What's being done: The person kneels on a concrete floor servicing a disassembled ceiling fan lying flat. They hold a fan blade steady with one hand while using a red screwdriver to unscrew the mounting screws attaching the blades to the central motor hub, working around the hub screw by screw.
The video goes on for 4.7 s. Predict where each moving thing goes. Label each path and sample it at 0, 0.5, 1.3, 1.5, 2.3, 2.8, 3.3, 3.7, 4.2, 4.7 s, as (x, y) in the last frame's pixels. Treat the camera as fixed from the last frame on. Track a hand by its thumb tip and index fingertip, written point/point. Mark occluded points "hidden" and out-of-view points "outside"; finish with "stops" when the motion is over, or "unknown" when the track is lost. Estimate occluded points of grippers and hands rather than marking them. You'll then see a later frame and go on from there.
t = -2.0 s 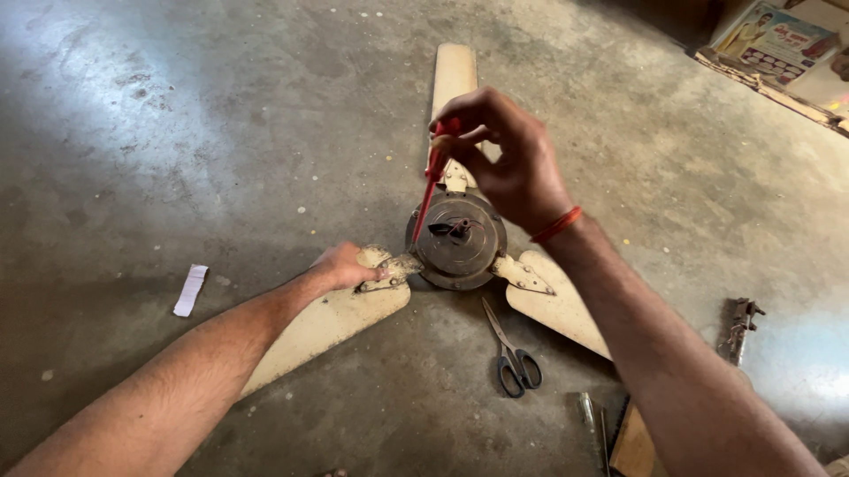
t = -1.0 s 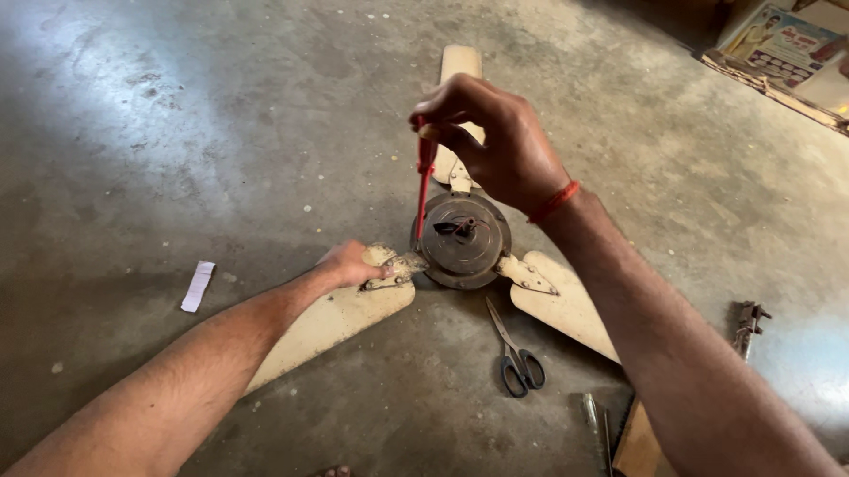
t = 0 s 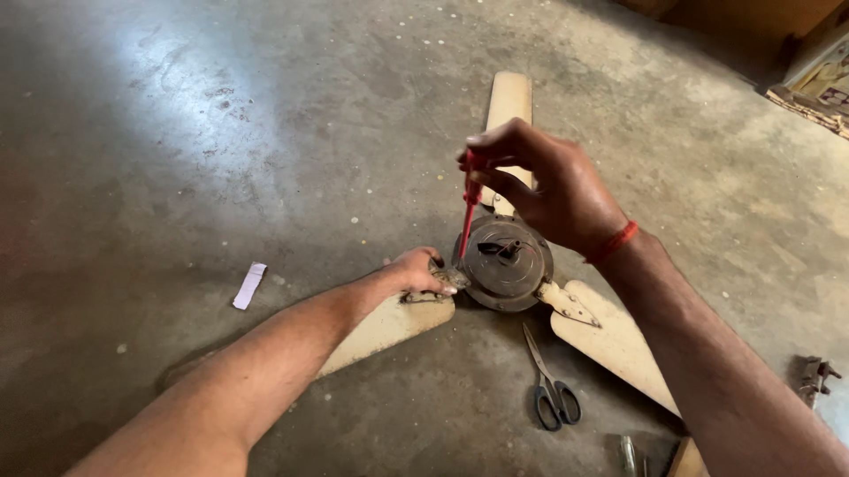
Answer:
red screwdriver: (472, 199) (473, 195) (484, 198) (485, 194) (488, 202) (490, 199) (485, 195) (486, 200) (490, 209) (494, 199)
left hand: (457, 296)/(444, 262) (458, 297)/(452, 259) (459, 285)/(452, 263) (460, 285)/(453, 262) (458, 286)/(451, 264) (462, 282)/(453, 260) stops
right hand: (479, 182)/(475, 154) (472, 179)/(461, 149) (483, 179)/(476, 145) (490, 183)/(486, 151) (480, 183)/(467, 148) (489, 182)/(471, 151) (491, 185)/(469, 136) (486, 181)/(468, 148) (507, 188)/(506, 171) (490, 188)/(504, 159)

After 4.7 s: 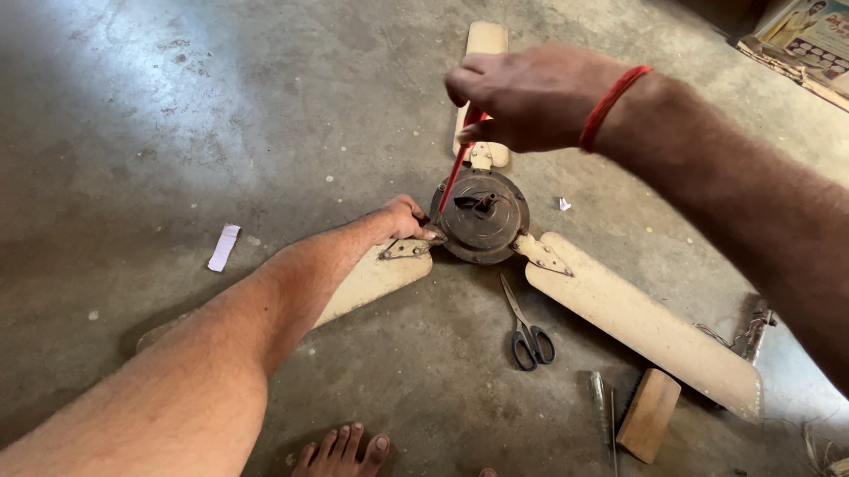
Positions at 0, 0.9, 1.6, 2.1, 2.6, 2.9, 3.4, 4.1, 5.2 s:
red screwdriver: (463, 148) (468, 154) (473, 163) (481, 159) (460, 167) (497, 150) (515, 168) (517, 182) (495, 189)
left hand: (442, 241)/(428, 215) (442, 239)/(427, 215) (442, 242)/(426, 218) (441, 242)/(427, 218) (441, 242)/(427, 219) (443, 239)/(426, 212) (442, 254)/(442, 228) (446, 247)/(446, 238) (449, 245)/(447, 238)
right hand: (458, 137)/(472, 106) (468, 141)/(486, 122) (476, 150)/(517, 148) (491, 151)/(519, 148) (477, 136)/(487, 134) (526, 145)/(525, 140) (533, 162)/(530, 155) (533, 179)/(524, 173) (525, 170)/(497, 169)

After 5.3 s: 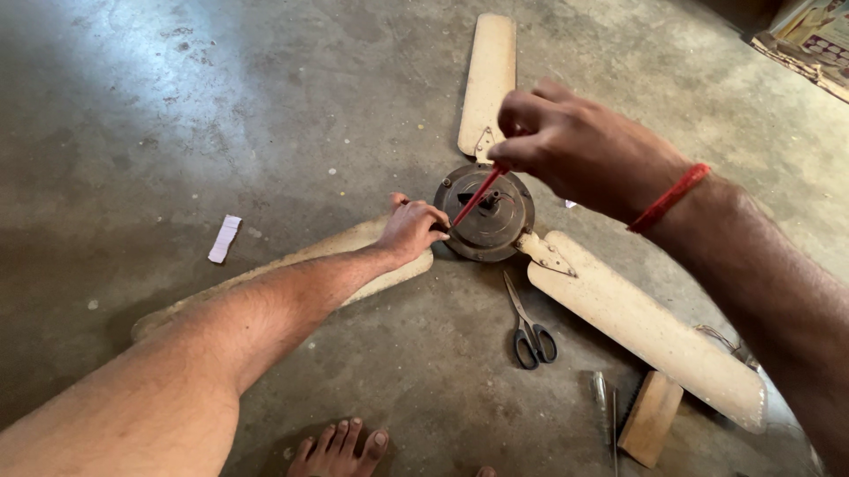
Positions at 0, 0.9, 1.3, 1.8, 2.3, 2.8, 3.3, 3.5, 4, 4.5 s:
red screwdriver: (494, 175) (488, 169) (480, 175) (477, 178) (465, 183) (465, 173) (468, 171) (462, 166) stops
left hand: (449, 237)/(447, 231) (443, 239)/(444, 229) (443, 240)/(441, 232) (443, 239)/(441, 232) (443, 245)/(440, 210) (432, 251)/(417, 215) stops
right hand: (515, 157)/(489, 154) (491, 164)/(487, 111) (487, 178)/(472, 119) (485, 179)/(468, 127) (469, 174)/(448, 144) (449, 167)/(419, 111) (449, 161)/(473, 105) (469, 146)/(470, 116) (468, 128)/(477, 116) (480, 124)/(488, 114)

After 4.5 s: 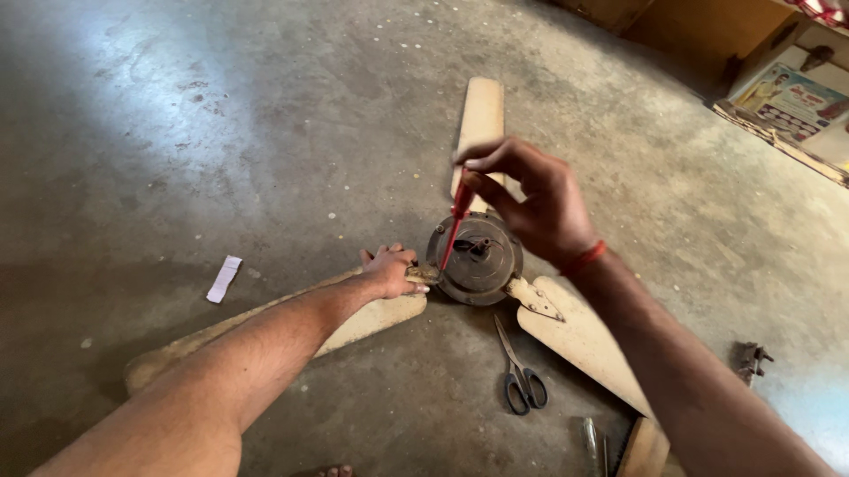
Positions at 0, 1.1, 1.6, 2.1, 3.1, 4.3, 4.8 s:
red screwdriver: (458, 216) (466, 215) (475, 217) (466, 221) (443, 232) (465, 215) (446, 226)
left hand: (431, 294)/(417, 260) (431, 294)/(418, 259) (432, 295)/(420, 264) (432, 296)/(420, 264) (430, 294)/(424, 261) (430, 290)/(400, 254) (431, 290)/(400, 252)
right hand: (473, 185)/(480, 177) (478, 175)/(479, 168) (479, 190)/(473, 162) (469, 200)/(468, 175) (432, 214)/(416, 180) (474, 203)/(457, 162) (445, 212)/(422, 173)

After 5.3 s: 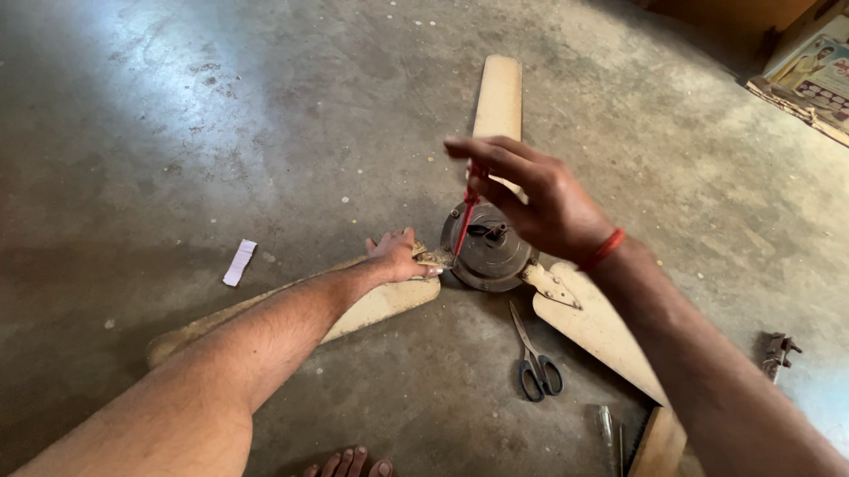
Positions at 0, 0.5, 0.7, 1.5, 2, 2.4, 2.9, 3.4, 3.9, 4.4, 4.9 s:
red screwdriver: (471, 203) (476, 211) (482, 211) (472, 215) (482, 208) (487, 201) (496, 201) (484, 207) (477, 204) (473, 211) (479, 214)
left hand: (442, 273)/(413, 239) (444, 274)/(413, 237) (443, 274)/(413, 242) (440, 271)/(416, 238) (438, 265)/(437, 238) (475, 265)/(463, 233) (499, 226)/(481, 216) (481, 238)/(474, 234) (377, 306)/(371, 246) stops
right hand: (474, 187)/(453, 146) (478, 198)/(457, 154) (470, 196)/(461, 154) (468, 211)/(451, 156) (473, 199)/(468, 157) (498, 191)/(475, 139) (509, 184)/(496, 142) (497, 193)/(471, 145) (486, 185)/(473, 157) (492, 196)/(472, 168) (502, 190)/(490, 167)

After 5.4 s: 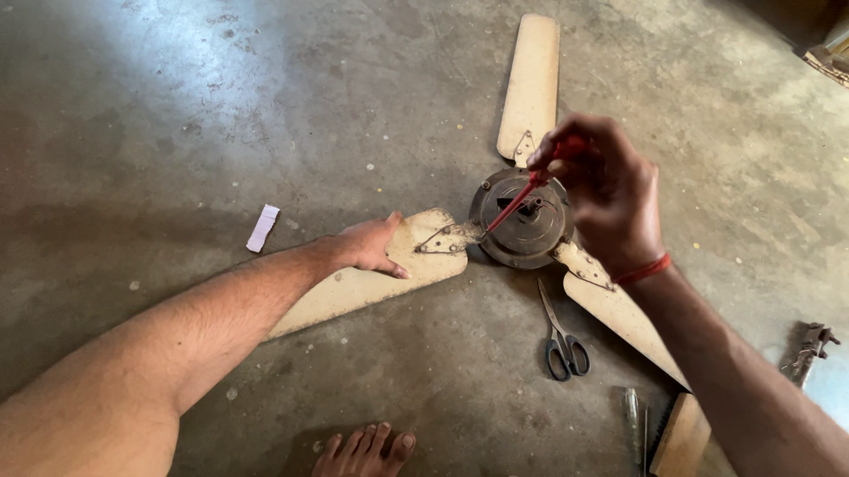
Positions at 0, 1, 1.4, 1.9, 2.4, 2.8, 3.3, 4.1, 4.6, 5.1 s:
red screwdriver: (533, 182) (538, 151) (531, 152) (533, 143) (530, 145) (529, 146) (537, 144) (537, 146) (546, 147) (521, 156)
right hand: (556, 162)/(554, 130) (573, 121)/(563, 85) (567, 121)/(548, 90) (569, 112)/(552, 88) (564, 114)/(542, 91) (552, 126)/(547, 84) (578, 114)/(562, 80) (581, 110)/(565, 86) (593, 116)/(578, 94) (546, 127)/(534, 104)

